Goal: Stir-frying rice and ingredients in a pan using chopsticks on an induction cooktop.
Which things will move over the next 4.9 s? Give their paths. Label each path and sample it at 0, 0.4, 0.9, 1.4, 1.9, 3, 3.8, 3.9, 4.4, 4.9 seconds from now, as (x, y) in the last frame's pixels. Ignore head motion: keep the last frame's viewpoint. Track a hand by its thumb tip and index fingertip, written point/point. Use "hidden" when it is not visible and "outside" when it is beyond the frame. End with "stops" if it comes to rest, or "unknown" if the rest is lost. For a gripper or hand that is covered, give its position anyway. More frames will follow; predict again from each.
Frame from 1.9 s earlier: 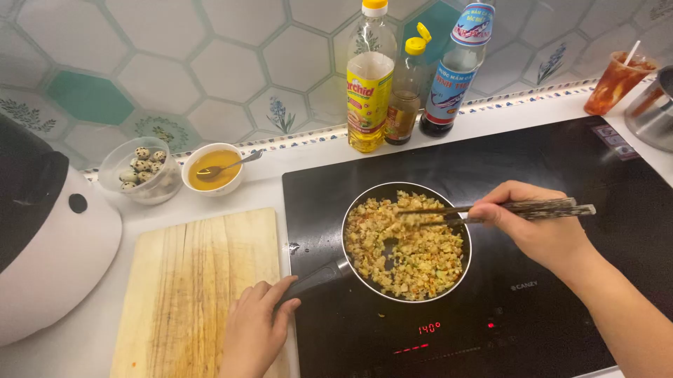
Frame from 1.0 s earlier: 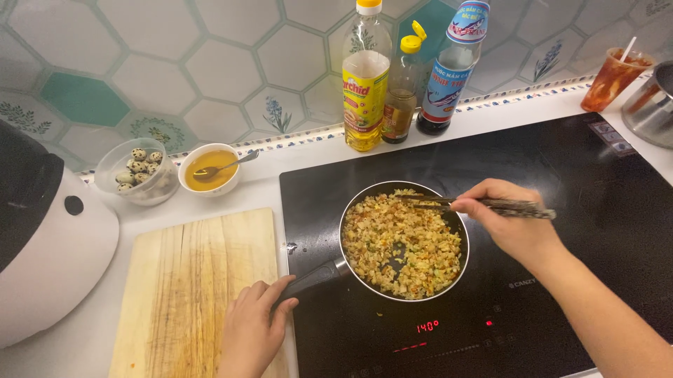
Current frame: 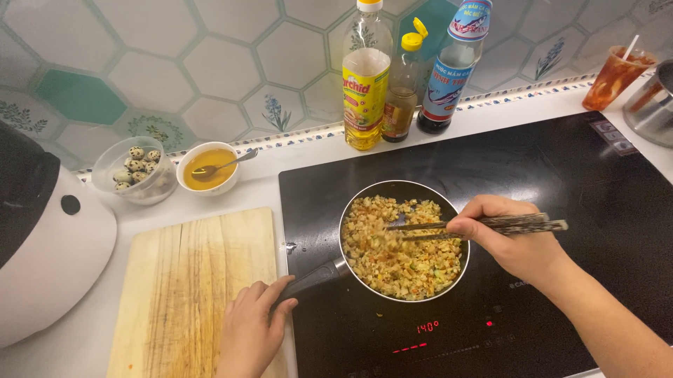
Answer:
pair of dark patterned chopsticks: (477, 228) (511, 219) (515, 215) (490, 225) (485, 247) (488, 248) (456, 268) (442, 260) (435, 232) (457, 200)
right hand: (455, 227)/(455, 230) (486, 216)/(484, 216) (486, 203)/(488, 211) (466, 214)/(469, 222) (463, 227)/(457, 243) (467, 267)/(476, 265) (430, 277)/(437, 280) (425, 265)/(430, 269) (413, 227)/(415, 232) (437, 187)/(442, 198)

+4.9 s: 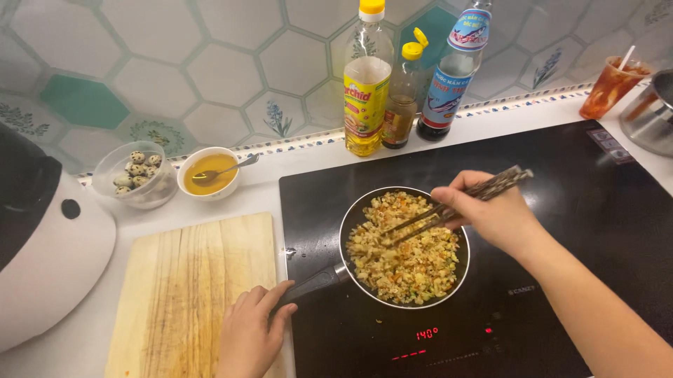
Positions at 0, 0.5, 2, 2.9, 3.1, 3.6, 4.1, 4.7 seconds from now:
pair of dark patterned chopsticks: (459, 207) (467, 218) (474, 220) (497, 220) (489, 244) (501, 221) (475, 244) (500, 254)
right hand: (438, 193)/(444, 205) (455, 215)/(455, 217) (454, 217)/(455, 218) (476, 220)/(478, 221) (468, 250)/(468, 251) (483, 224)/(481, 223) (461, 252)/(463, 252) (477, 263)/(478, 265)

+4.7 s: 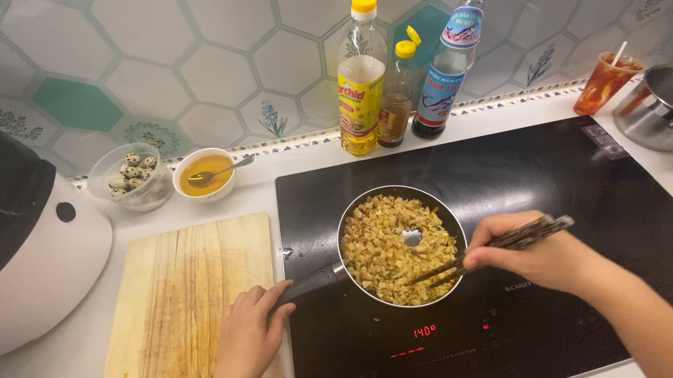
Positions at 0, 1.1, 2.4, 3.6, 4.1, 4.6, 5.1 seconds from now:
pair of dark patterned chopsticks: (492, 251) (510, 229) (485, 231) (451, 187) (477, 197) (446, 227) (464, 230)
right hand: (470, 260)/(470, 263) (483, 224)/(492, 231) (461, 237)/(466, 238) (429, 179)/(432, 187) (456, 191)/(468, 195) (432, 227)/(434, 227) (444, 234)/(445, 235)

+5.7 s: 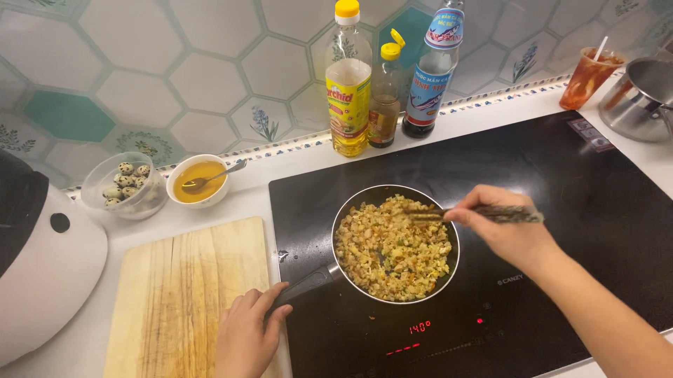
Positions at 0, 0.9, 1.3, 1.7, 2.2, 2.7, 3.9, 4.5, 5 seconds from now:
pair of dark patterned chopsticks: (473, 215) (453, 226) (497, 208) (471, 251) (468, 230) (430, 216) (446, 224) (448, 263) (476, 240)
right hand: (452, 217)/(455, 216) (431, 236)/(434, 234) (473, 212)/(475, 209) (446, 259)/(451, 262) (445, 236)/(451, 235) (406, 200)/(414, 217) (424, 223)/(430, 224) (424, 269)/(429, 270) (456, 245)/(457, 245)

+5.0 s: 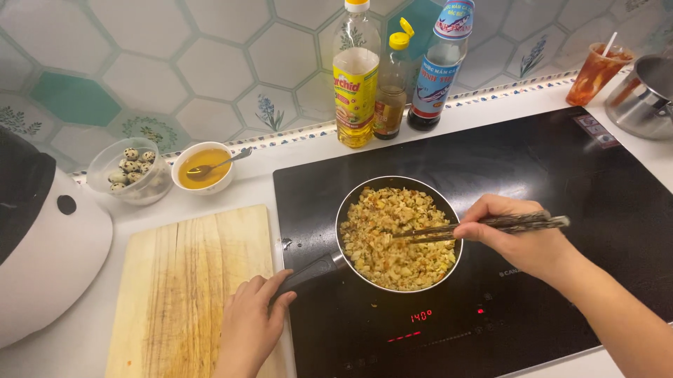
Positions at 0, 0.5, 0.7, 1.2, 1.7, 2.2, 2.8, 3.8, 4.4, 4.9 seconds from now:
pair of dark patterned chopsticks: (482, 228) (491, 205) (477, 231) (506, 199) (430, 237) (440, 199) (437, 229) (492, 206) (484, 237) (483, 225)
right hand: (461, 233)/(463, 233) (473, 205)/(476, 205) (461, 234)/(461, 233) (488, 198)/(488, 197) (410, 236)/(412, 240) (422, 187)/(429, 198) (422, 230)/(422, 230) (467, 201)/(472, 203) (450, 227)/(459, 238) (454, 212)/(452, 221)

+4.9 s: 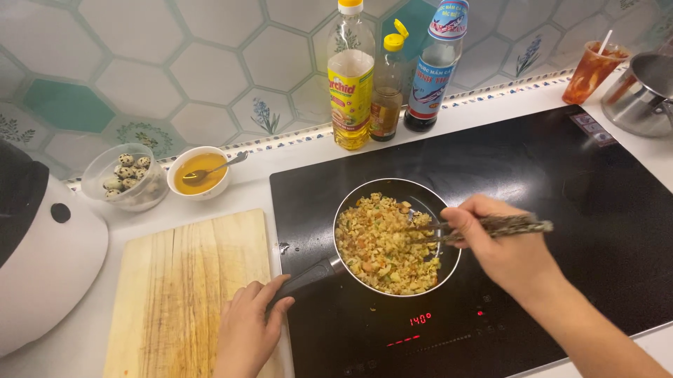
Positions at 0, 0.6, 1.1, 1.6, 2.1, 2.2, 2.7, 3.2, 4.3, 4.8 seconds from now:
pair of dark patterned chopsticks: (480, 229) (481, 236) (454, 253) (413, 232) (459, 196) (449, 214) (450, 221) (493, 205) (460, 251) (454, 210)
right hand: (450, 216)/(448, 225) (452, 241)/(462, 235) (428, 258)/(435, 261) (390, 229)/(396, 236) (439, 193)/(440, 196) (422, 215)/(423, 214) (429, 225)/(432, 226) (462, 197)/(470, 204) (436, 253)/(435, 253) (434, 211)/(437, 211)

